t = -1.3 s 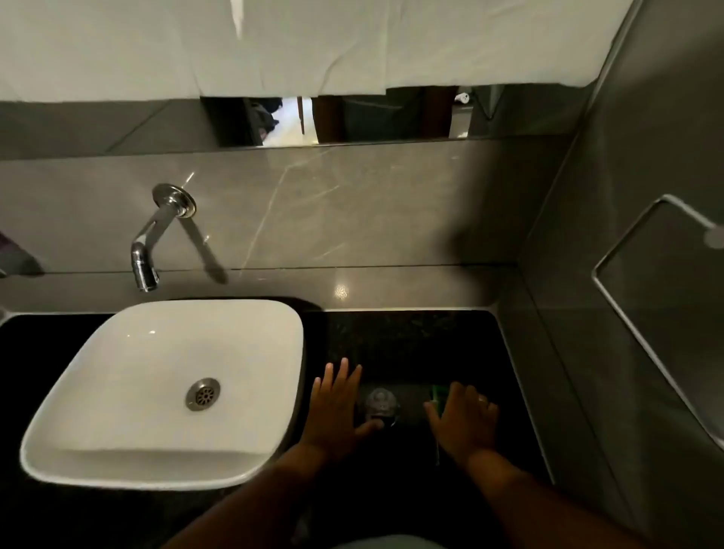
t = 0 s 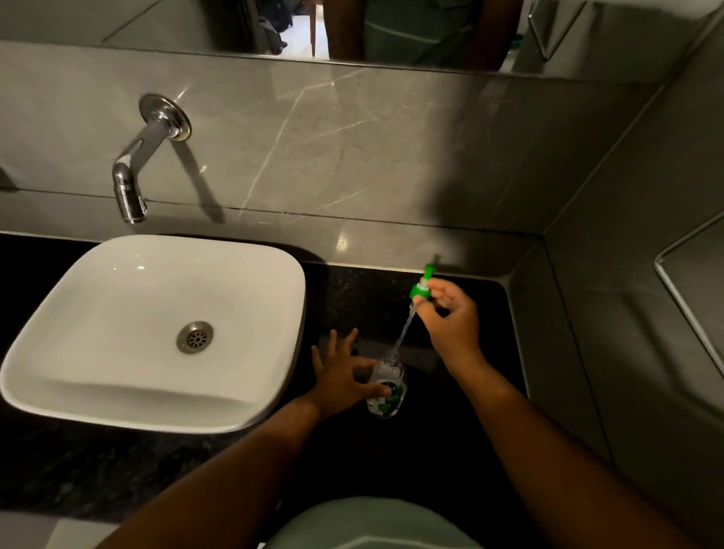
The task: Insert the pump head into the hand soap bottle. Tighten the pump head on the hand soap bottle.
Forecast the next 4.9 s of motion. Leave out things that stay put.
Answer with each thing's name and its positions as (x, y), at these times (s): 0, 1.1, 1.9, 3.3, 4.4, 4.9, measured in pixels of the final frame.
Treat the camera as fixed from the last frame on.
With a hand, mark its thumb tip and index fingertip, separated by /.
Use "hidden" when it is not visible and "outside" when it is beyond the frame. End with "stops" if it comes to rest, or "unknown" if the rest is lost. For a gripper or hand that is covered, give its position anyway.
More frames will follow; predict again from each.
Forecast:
green pump head with tube: (422, 289) (395, 347) (389, 345) (394, 357) (405, 359) (395, 361)
right hand: (416, 298)/(421, 283) (385, 364)/(397, 340) (377, 361)/(397, 321) (376, 370)/(405, 330) (375, 364)/(407, 333) (385, 378)/(378, 360)

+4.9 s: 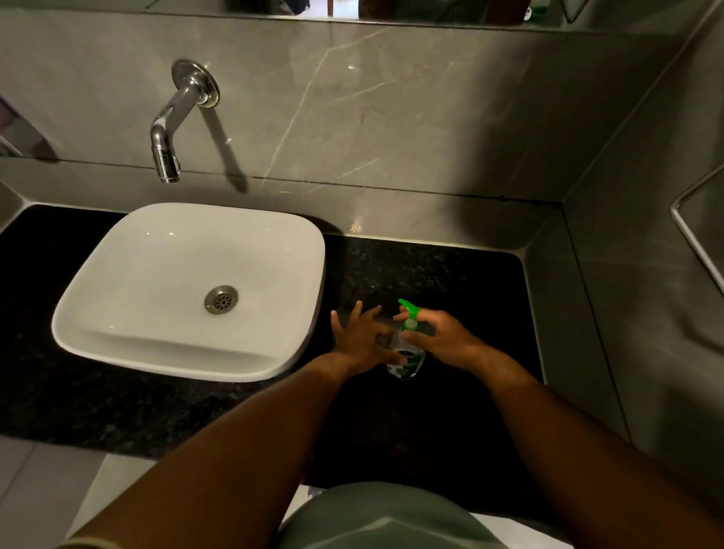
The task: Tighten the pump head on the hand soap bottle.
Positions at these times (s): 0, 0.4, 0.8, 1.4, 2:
clear hand soap bottle: (406, 354) (400, 345) (404, 349) (410, 347) (410, 340)
left hand: (407, 360)/(397, 335) (405, 349)/(394, 330) (408, 344)/(398, 333) (411, 348)/(404, 336) (413, 354)/(406, 331)
right hand: (400, 334)/(394, 318) (390, 326)/(406, 313) (399, 319)/(414, 310) (404, 336)/(436, 293) (418, 320)/(425, 313)

